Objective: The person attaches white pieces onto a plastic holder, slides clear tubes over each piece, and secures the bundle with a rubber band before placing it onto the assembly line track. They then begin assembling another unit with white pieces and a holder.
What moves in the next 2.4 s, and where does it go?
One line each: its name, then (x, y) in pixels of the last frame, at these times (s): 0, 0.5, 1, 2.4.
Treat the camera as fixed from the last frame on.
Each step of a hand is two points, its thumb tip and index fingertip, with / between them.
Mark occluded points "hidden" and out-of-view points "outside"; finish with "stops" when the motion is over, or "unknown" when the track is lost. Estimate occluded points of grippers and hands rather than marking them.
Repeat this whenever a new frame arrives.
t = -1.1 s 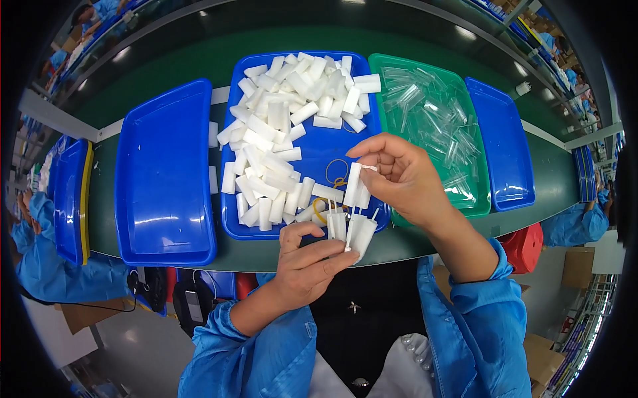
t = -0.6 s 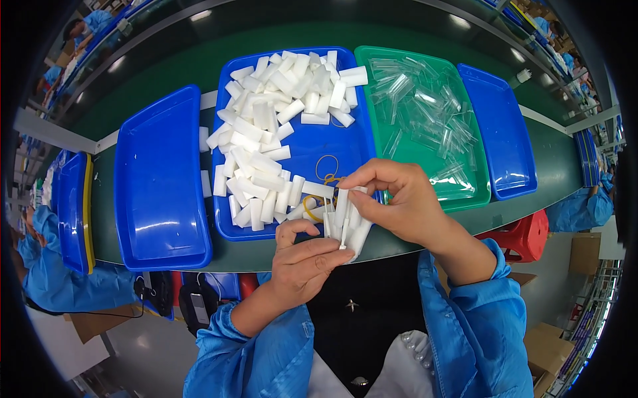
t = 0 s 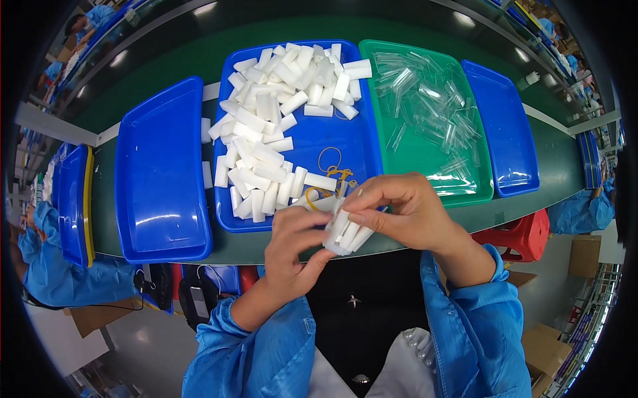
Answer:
pronged plastic holder with white pieces: (345, 233) (332, 235) (316, 230) (343, 229)
white foam piece: (343, 226) (328, 226) (321, 227) (355, 231)
left hand: (339, 252)/(336, 238) (334, 256)/(322, 246) (318, 255)/(313, 248) (341, 258)/(349, 253)
right hand: (354, 220)/(347, 211) (339, 208)/(329, 199) (293, 150)/(285, 141) (349, 186)/(331, 178)

